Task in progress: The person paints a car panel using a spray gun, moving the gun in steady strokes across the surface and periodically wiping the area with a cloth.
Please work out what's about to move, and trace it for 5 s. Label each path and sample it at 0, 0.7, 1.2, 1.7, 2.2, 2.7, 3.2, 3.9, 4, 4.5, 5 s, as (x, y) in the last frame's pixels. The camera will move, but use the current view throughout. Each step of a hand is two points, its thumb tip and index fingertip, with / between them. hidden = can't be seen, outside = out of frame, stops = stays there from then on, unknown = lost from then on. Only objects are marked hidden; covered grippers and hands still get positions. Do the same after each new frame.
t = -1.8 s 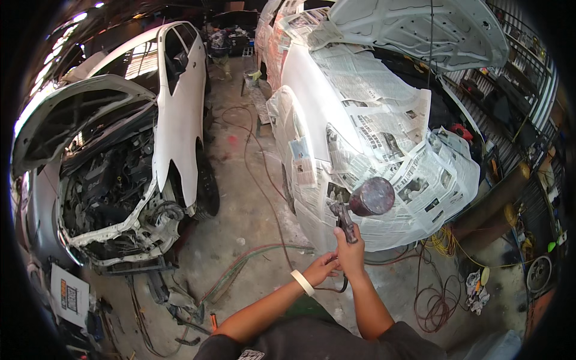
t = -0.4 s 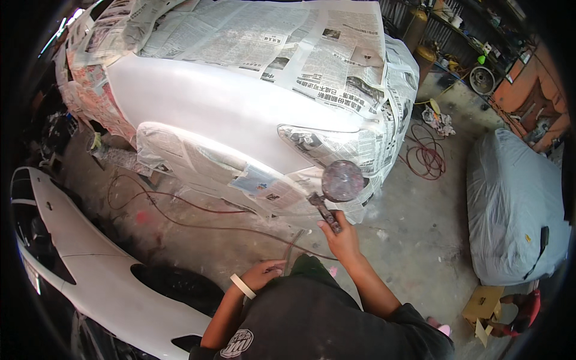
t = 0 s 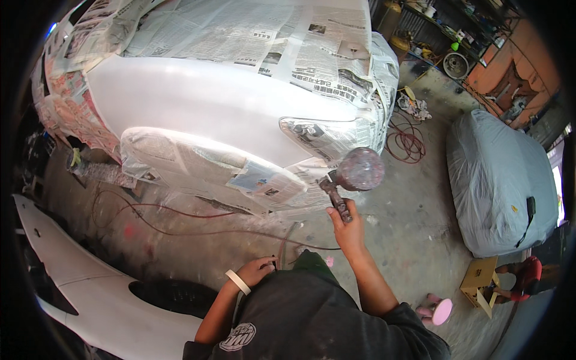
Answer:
spray gun with paint cup: (343, 184) (320, 158) (384, 143) (409, 134) (399, 79) outside outside (333, 47) (351, 58) (297, 35) (175, 8)
red air hose: (292, 242) (279, 243) (304, 244) (329, 240) (354, 253) (373, 188) (383, 136) (414, 140) (419, 138) (409, 129) (344, 80)
left hand: (272, 268)/(276, 259) (271, 261)/(277, 249) (284, 261)/(292, 251) (305, 256)/(312, 244) (346, 273)/(357, 256) (304, 243)/(304, 240) (385, 217)/(380, 230) (398, 203)/(394, 209) (399, 200)/(394, 207) (402, 199)/(397, 207) (406, 157)/(402, 167)
right hand: (327, 208)/(337, 205) (299, 186)/(303, 186) (364, 169)/(362, 165) (397, 149)/(391, 155) (400, 92)/(376, 102) (382, 14)/(370, 24) (280, 17)/(274, 20) (360, 58)/(345, 55) (380, 67)/(364, 63) (322, 45)/(316, 45) (189, 20)/(187, 21)

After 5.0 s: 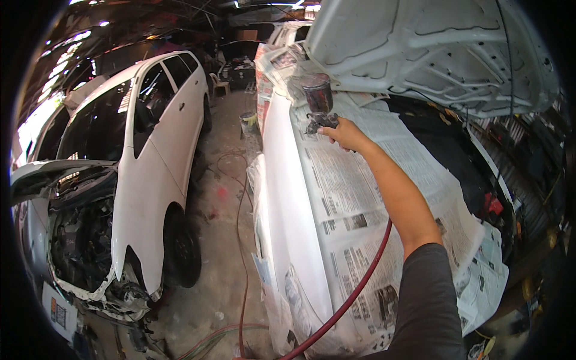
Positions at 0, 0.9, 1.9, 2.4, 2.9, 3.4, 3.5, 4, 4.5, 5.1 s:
spray gun with paint cup: (320, 112) (300, 96) (351, 177) (374, 321) (387, 342) outside outside (236, 303) (246, 264) (216, 192)
red air hose: (355, 293) (338, 261) outside outside outside outside outside (201, 259) (207, 220) (186, 186)
left hand: outside (293, 351)/(299, 348) outside outside outside outside outside (239, 343)/(241, 345) (243, 312)/(243, 314) (208, 230)/(209, 232)
right hand: (320, 132)/(327, 130) (302, 118)/(309, 108) (359, 209)/(371, 201) (386, 352)/(397, 329) outside/(373, 342) outside outside (218, 325)/(224, 318) (225, 284)/(232, 279) (202, 206)/(206, 208)

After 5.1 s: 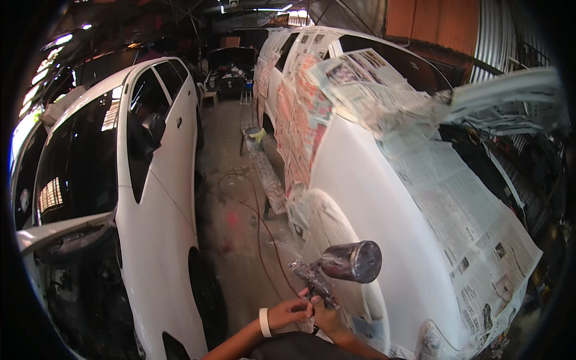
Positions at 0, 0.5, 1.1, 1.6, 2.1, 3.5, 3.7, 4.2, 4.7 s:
spray gun with paint cup: (324, 269) (275, 205) (269, 159) (302, 158) (340, 87) (350, 87) (345, 88) (322, 87) (306, 118)
red air hose: (265, 265) (241, 222) (233, 170) (276, 154) (266, 132) (265, 237) (257, 235) (254, 226) (246, 220)
left hand: (305, 312)/(306, 312) (178, 236)/(202, 266) (213, 120)/(222, 129) (243, 103)/(258, 106) (265, 127)/(269, 137) (262, 198)/(267, 209) (261, 197)/(267, 208) (259, 196)/(265, 207) (256, 201)/(265, 213)
right hand: (314, 295)/(308, 290) (264, 220)/(261, 225) (259, 169)/(260, 174) (279, 161)/(292, 162) (332, 89)/(339, 106) (342, 88)/(350, 104) (338, 91)/(343, 104) (310, 92)/(319, 103) (287, 125)/(296, 127)

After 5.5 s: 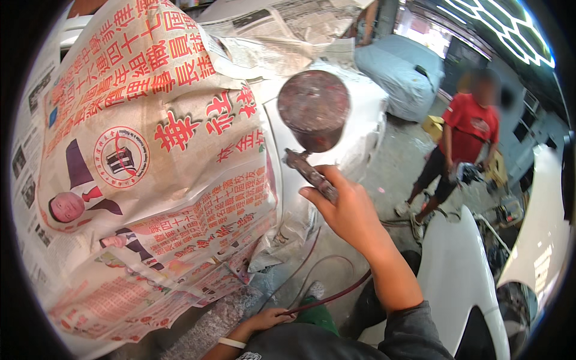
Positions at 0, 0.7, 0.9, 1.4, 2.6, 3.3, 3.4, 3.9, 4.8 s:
spray gun with paint cup: (311, 148) (302, 170) (303, 201) (314, 237) (328, 221) (355, 190) (356, 191) (332, 199) (336, 182)
red air hose: (333, 297) (315, 311) (311, 323) (296, 327) (301, 325) (325, 309) (329, 305) (354, 283) (369, 266)
left hand: (290, 317)/(294, 317) (270, 332)/(273, 333) (264, 335)/(266, 336) (253, 340)/(252, 340) (254, 337)/(254, 338) (275, 326)/(276, 323) (286, 321)/(287, 317) (348, 248)/(351, 243) (354, 232)/(356, 229)
right hand: (306, 191)/(319, 174) (296, 208)/(313, 193) (298, 231)/(314, 220) (298, 256)/(310, 245) (311, 240)/(323, 232) (337, 210)/(346, 207) (338, 211)/(347, 208) (331, 226)/(336, 214) (338, 212)/(341, 200)

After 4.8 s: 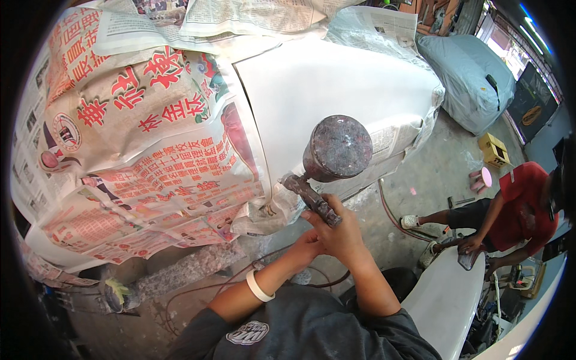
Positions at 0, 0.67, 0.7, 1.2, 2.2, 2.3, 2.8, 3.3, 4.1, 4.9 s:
spray gun with paint cup: (320, 175) (360, 149) (352, 150) (384, 132) (399, 97) (389, 93) (329, 66) (425, 81) (390, 180) (379, 151)
red air hose: (331, 283) (341, 278) (341, 278) (348, 272) (353, 268) (353, 268) (348, 264) (360, 261) (368, 259) (382, 237)
left hand: (332, 239)/(338, 235) (301, 267)/(309, 261) (301, 267)/(309, 261) (298, 268)/(307, 260) (296, 268)/(304, 259) (295, 269)/(304, 260) (292, 265)/(301, 256) (290, 261)/(300, 256) (350, 255)/(350, 254) (364, 248)/(361, 246)
right hand: (307, 212)/(319, 199) (339, 184)/(351, 179) (332, 186)/(345, 181) (359, 162)/(368, 164) (373, 127)/(382, 131) (363, 127)/(372, 131) (309, 108)/(318, 106) (402, 105)/(403, 114) (372, 207)/(381, 191) (376, 175)/(378, 169)

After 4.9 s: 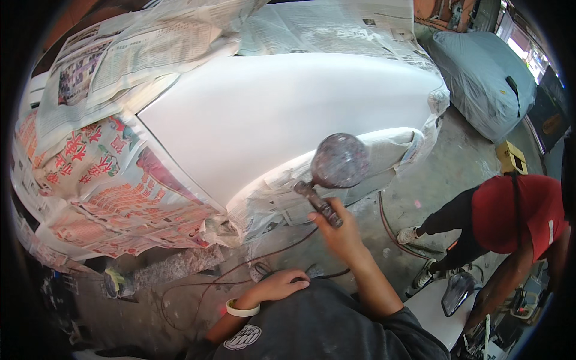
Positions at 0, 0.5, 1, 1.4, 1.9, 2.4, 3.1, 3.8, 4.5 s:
spray gun with paint cup: (324, 183) (419, 159) (353, 164) (361, 164) (437, 141) (452, 142) (454, 143) (457, 133) (454, 125)
red air hose: (333, 275) (363, 264) (338, 274) (339, 276) (378, 257) (383, 258) (389, 243) (388, 241) (388, 251)
left hand: (306, 284)/(308, 280) (312, 282)/(314, 278) (303, 283)/(307, 278) (301, 281)/(305, 276) (341, 267)/(348, 262) (307, 265)/(306, 263) (301, 271)/(299, 268) (302, 265)/(297, 264) (298, 267)/(296, 264)
right hand: (312, 215)/(322, 204) (400, 174)/(402, 178) (336, 198)/(345, 194) (340, 196)/(349, 196) (423, 156)/(424, 161) (443, 157)/(440, 160) (445, 148)/(442, 150) (448, 140)/(445, 142) (446, 139)/(445, 140)

